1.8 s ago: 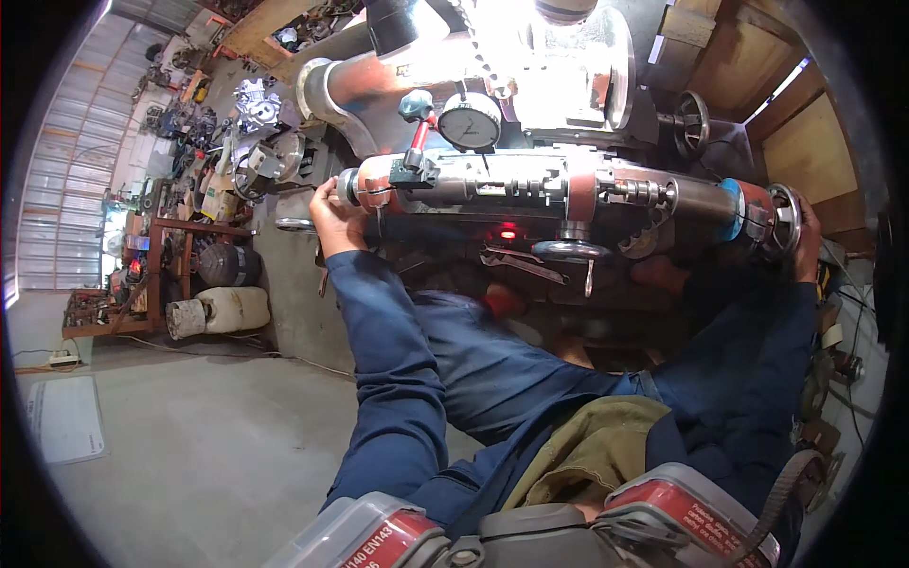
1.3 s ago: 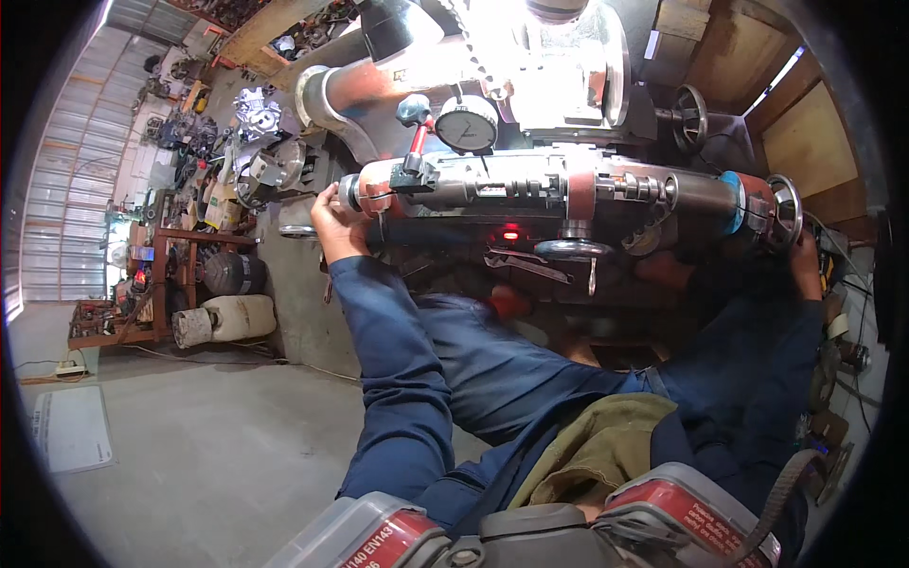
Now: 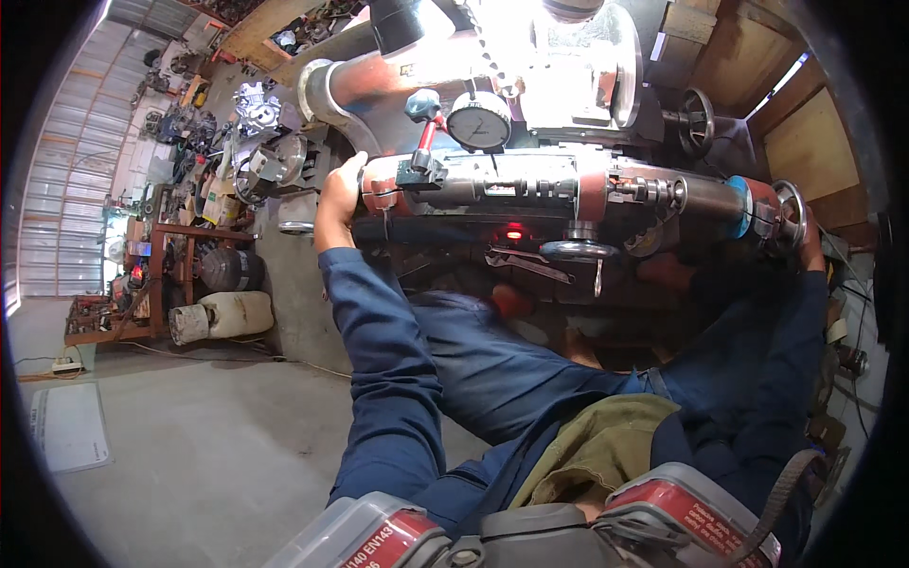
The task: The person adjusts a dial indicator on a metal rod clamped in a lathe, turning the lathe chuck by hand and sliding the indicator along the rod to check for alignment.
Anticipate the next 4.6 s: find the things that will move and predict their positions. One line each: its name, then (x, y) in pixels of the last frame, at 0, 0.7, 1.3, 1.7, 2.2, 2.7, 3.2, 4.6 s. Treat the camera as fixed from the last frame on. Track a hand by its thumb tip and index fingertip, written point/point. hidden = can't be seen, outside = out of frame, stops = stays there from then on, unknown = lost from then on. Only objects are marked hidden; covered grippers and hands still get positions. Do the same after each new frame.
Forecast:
steel camshaft rod: (537, 187) (546, 185) (555, 182) (554, 181) (546, 180) (554, 182) (542, 188) (542, 188)
left hand: (356, 147)/(384, 165) (332, 182)/(341, 165) (489, 188)/(489, 175) (493, 183)/(491, 176) (485, 179)/(480, 173) (362, 160)/(376, 163) (349, 175)/(353, 157) (335, 186)/(339, 181)
right hand: (796, 201)/(788, 189) (545, 203)/(550, 159) (542, 198)/(541, 164) (546, 198)/(542, 162) (542, 199)/(544, 163) (544, 197)/(545, 144) (751, 189)/(759, 134) (792, 243)/(790, 234)

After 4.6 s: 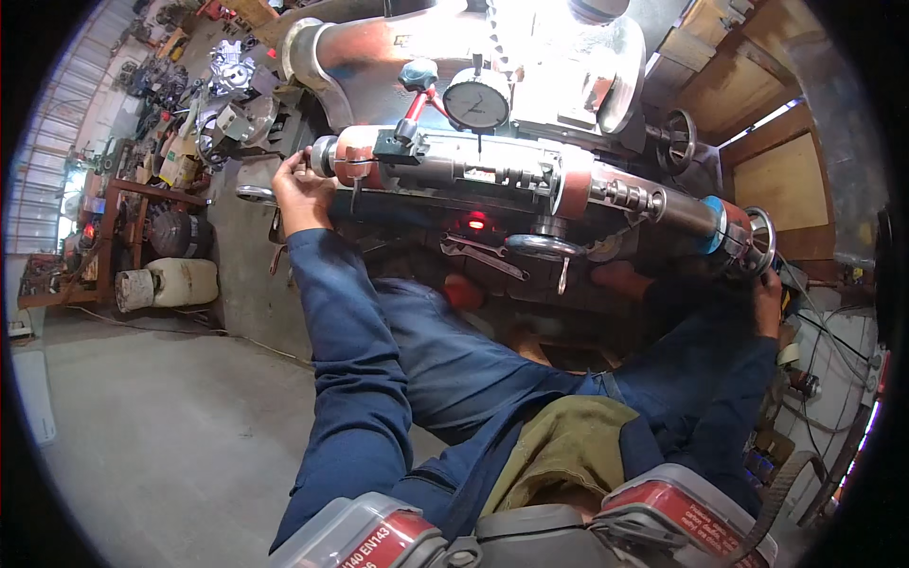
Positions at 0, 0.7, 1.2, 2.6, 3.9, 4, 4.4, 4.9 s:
left hand: (298, 153)/(303, 149) (301, 144)/(311, 140) (289, 107)/(337, 125) (381, 171)/(376, 153) (469, 163)/(463, 167) (469, 162)/(465, 167) (336, 165)/(335, 136) (329, 132)/(341, 139)
right hand: (752, 266)/(751, 257) (779, 220)/(771, 218) (754, 258)/(751, 251) (519, 193)/(527, 160) (519, 195)/(531, 165) (518, 194)/(530, 165) (538, 193)/(553, 142) (793, 231)/(799, 214)

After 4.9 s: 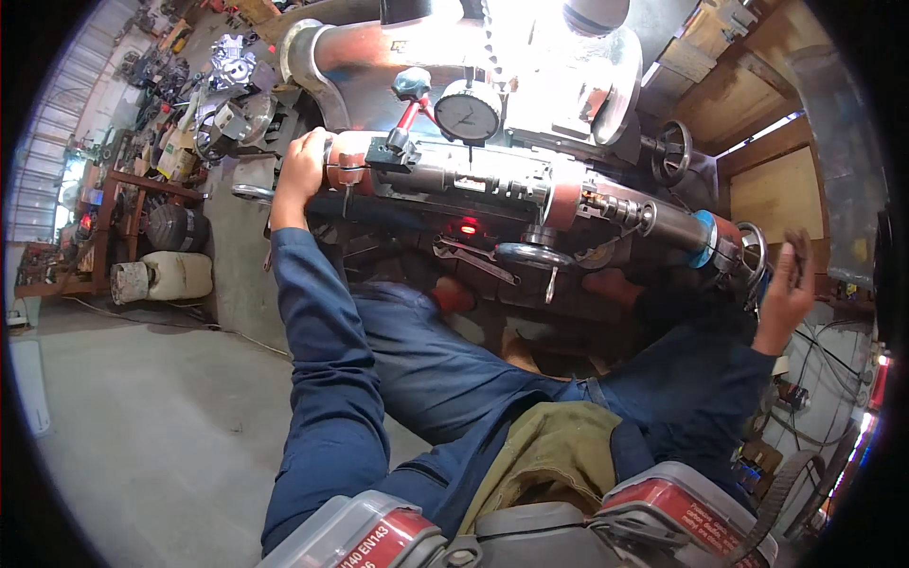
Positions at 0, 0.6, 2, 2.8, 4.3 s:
spoked chrome handwheel: (750, 261) (750, 261) (748, 261) (747, 254) (729, 250)
left hand: (323, 135)/(336, 141) (318, 133)/(324, 129) (287, 148)/(294, 144) (287, 140)/(300, 137) (413, 182)/(413, 166)
right hand: (784, 245)/(791, 229) (762, 250)/(763, 237) (775, 239)/(765, 235) (753, 281)/(746, 275) (516, 200)/(519, 168)

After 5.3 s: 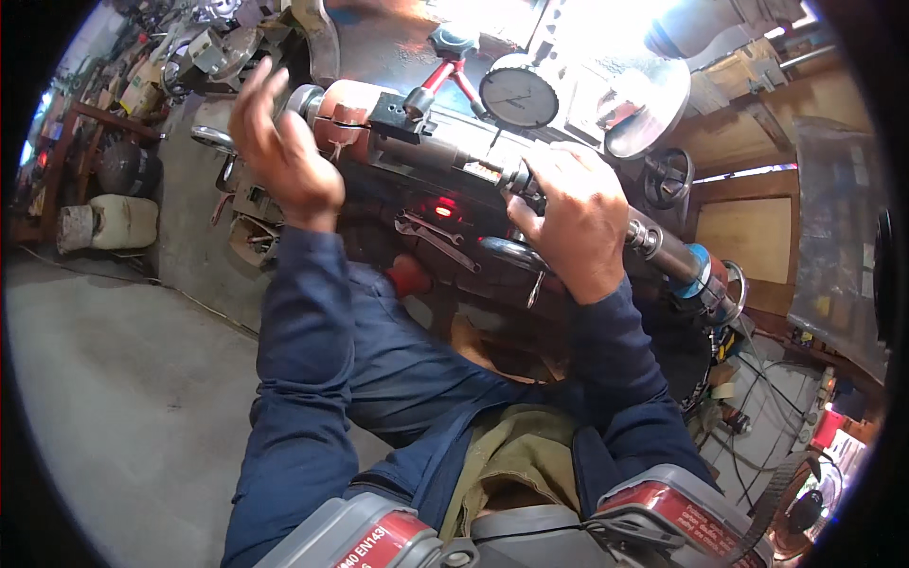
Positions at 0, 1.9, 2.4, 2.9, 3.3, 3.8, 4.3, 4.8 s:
left hand: (323, 108)/(325, 82) (258, 88)/(265, 86) (528, 214)/(525, 214) (465, 192)/(468, 199) (244, 162)/(259, 160) (247, 146)/(257, 152) (260, 132)/(279, 123) (297, 84)/(317, 79)
right hand: (524, 201)/(537, 156) (712, 292)/(707, 283) (711, 309)/(705, 302) (714, 311)/(707, 304) (746, 289)/(737, 281) (714, 274)/(710, 265) (715, 309)/(707, 302) (743, 274)/(734, 267)

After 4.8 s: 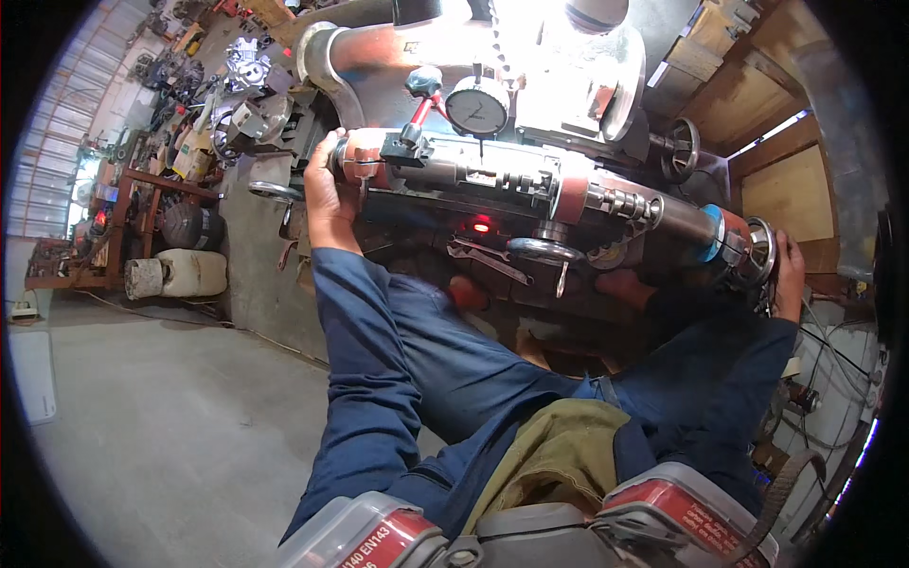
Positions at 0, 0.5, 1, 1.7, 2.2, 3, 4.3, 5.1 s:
left hand: (325, 138)/(341, 131) (298, 152)/(321, 108) (285, 164)/(319, 110) (298, 170)/(320, 111) (326, 153)/(321, 131) (307, 142)/(325, 132) (320, 134)/(336, 128) (341, 128)/(356, 139)
right hand: (778, 230)/(770, 226) (747, 256)/(740, 255) (783, 245)/(775, 245) (759, 212)/(770, 200) (713, 198)/(708, 180) (789, 262)/(784, 253) (775, 276)/(767, 271) (773, 209)/(770, 203)

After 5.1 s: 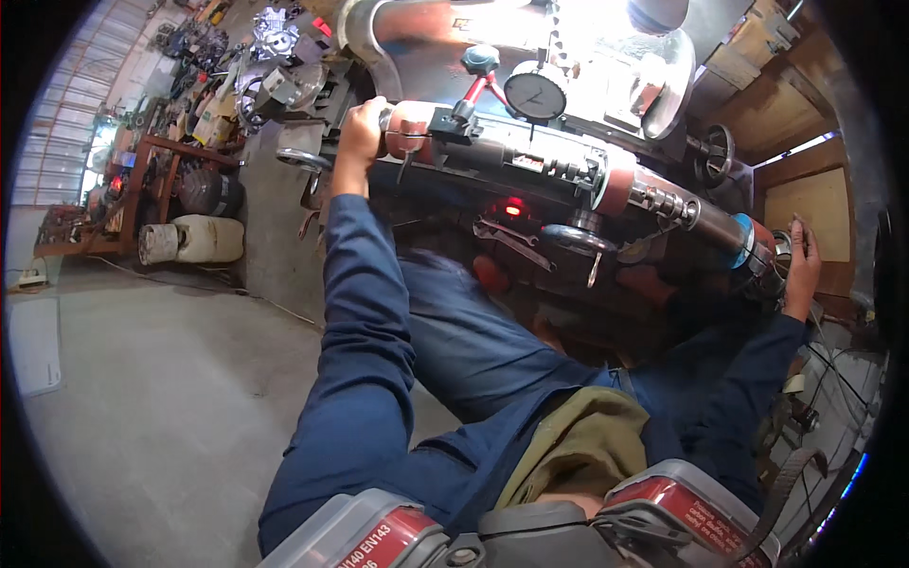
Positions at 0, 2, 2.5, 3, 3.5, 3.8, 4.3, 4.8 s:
round knurled metal knob: (382, 128) (354, 135) (373, 124) (374, 124) (374, 124) (374, 124) (374, 124) (367, 128)
steel camshaft rod: (558, 168) (558, 168) (549, 161) (548, 163) (545, 162) stops
left hand: (378, 99)/(393, 112) (323, 123)/(352, 114) (365, 100)/(377, 101) (382, 140)/(357, 130) (502, 158)/(499, 140) (501, 153)/(495, 144) (500, 152)/(488, 128) (344, 117)/(356, 103)
right hand: (795, 223)/(793, 218) (323, 193)/(312, 176) (562, 182)/(571, 160) (563, 182)/(572, 163) (568, 175)/(572, 166) (560, 185)/(569, 165) stops

